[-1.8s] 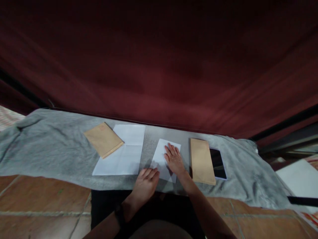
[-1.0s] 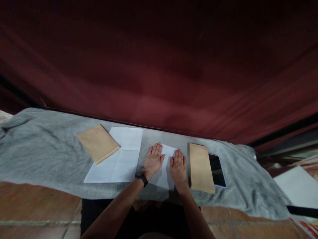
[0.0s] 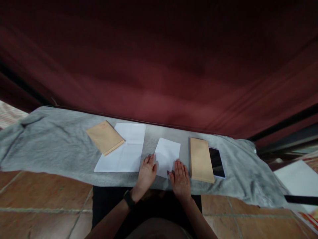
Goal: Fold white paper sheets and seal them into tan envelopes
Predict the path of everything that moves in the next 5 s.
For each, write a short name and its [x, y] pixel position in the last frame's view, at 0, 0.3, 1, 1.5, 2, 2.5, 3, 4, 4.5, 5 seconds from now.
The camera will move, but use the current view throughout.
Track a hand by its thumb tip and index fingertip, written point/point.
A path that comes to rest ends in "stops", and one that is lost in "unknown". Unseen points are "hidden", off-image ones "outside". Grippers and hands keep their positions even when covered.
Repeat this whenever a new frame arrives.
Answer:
left hand: [154, 165]/[154, 155] [153, 164]/[154, 154] [148, 171]/[152, 164] [152, 160]/[153, 159] [152, 157]/[152, 159] [149, 169]/[155, 168] [152, 165]/[153, 167] [152, 154]/[150, 155] [152, 153]/[149, 153] [168, 160]/[166, 149]
right hand: [170, 174]/[175, 162] [174, 176]/[174, 165] [179, 175]/[171, 166] [175, 162]/[173, 162] [174, 159]/[173, 160] [177, 170]/[171, 168] [173, 167]/[171, 168] [172, 158]/[173, 150] [167, 161]/[168, 152] [169, 163]/[168, 152]

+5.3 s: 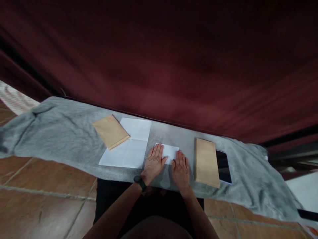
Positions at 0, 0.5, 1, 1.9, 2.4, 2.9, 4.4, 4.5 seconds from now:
left hand: [166, 158]/[163, 147] [166, 160]/[165, 148] [160, 163]/[165, 156] [157, 147]/[156, 142] [155, 152]/[157, 143] [167, 156]/[168, 146] [167, 147]/[171, 145] [168, 146]/[172, 147]
right hand: [174, 162]/[177, 153] [169, 162]/[170, 153] [179, 158]/[177, 150] [179, 153]/[176, 157] [180, 154]/[181, 150] [171, 157]/[173, 149] [175, 170]/[177, 159] [180, 168]/[182, 158]

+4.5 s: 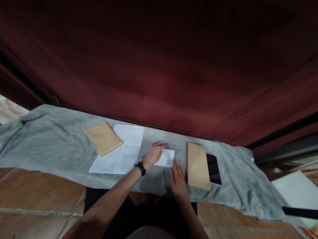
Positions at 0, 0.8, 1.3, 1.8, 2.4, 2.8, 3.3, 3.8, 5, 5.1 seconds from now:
small folded white paper: [164, 158] [163, 170] [162, 160] [164, 157] [162, 161] [162, 161] [162, 162] [164, 160] [162, 161] [161, 160]
left hand: [161, 151]/[164, 152] [156, 152]/[159, 151] [152, 163]/[150, 151] [156, 164]/[160, 155] [154, 166]/[152, 155] [161, 178]/[162, 166] [157, 179]/[159, 167] [164, 172]/[165, 161] [161, 175]/[164, 164] [161, 175]/[164, 164]
right hand: [172, 172]/[174, 162] [176, 164]/[177, 164] [173, 164]/[174, 159] [162, 164]/[160, 156] [168, 168]/[172, 158] [169, 169]/[173, 159] [164, 177]/[166, 164] [166, 177]/[169, 165] [166, 154]/[163, 153] [165, 157]/[162, 154]

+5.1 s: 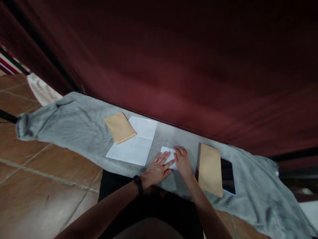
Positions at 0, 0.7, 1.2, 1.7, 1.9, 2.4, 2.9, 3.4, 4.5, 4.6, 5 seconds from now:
left hand: [171, 171]/[174, 160] [171, 175]/[173, 161] [165, 173]/[164, 159] [171, 164]/[173, 152] [167, 165]/[168, 153] [161, 166]/[170, 161] [164, 161]/[169, 159] [163, 154]/[163, 153] [172, 162]/[171, 151] stops
right hand: [176, 154]/[173, 150] [175, 169]/[179, 157] [178, 171]/[183, 160] [174, 175]/[177, 164] [175, 176]/[179, 165] [176, 171]/[176, 162] [180, 166]/[177, 160] [183, 154]/[182, 151] [175, 165]/[178, 155] [176, 164]/[178, 155] [179, 157]/[179, 152]

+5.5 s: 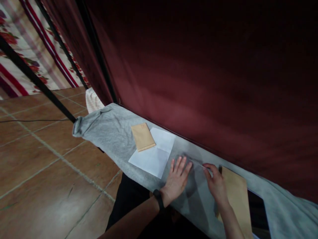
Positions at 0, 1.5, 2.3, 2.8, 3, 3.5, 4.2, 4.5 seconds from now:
small folded white paper: [196, 174] [188, 173] [193, 173] [191, 176] [189, 176] [193, 179] [203, 182] [202, 178]
left hand: [185, 176]/[191, 164] [184, 177]/[183, 165] [189, 187]/[191, 174] [185, 206]/[190, 183] [185, 206]/[190, 186] [185, 203]/[188, 182] [187, 179]/[187, 167] [185, 178]/[187, 167]
right hand: [204, 171]/[201, 169] [190, 181]/[192, 174] [192, 186]/[194, 175] unknown

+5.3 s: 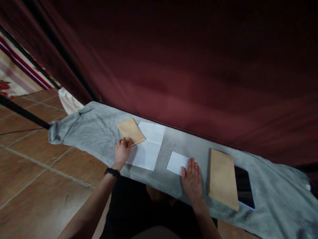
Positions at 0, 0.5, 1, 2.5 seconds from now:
tan envelope: [131, 132] [131, 131] [153, 146] [164, 163]
left hand: [130, 142]/[128, 139] [133, 145]/[134, 145] [161, 166]/[164, 165] [167, 175]/[175, 154]
right hand: [183, 170]/[190, 160] [183, 170]/[190, 160] [173, 161]/[172, 157] [184, 168]/[180, 166]

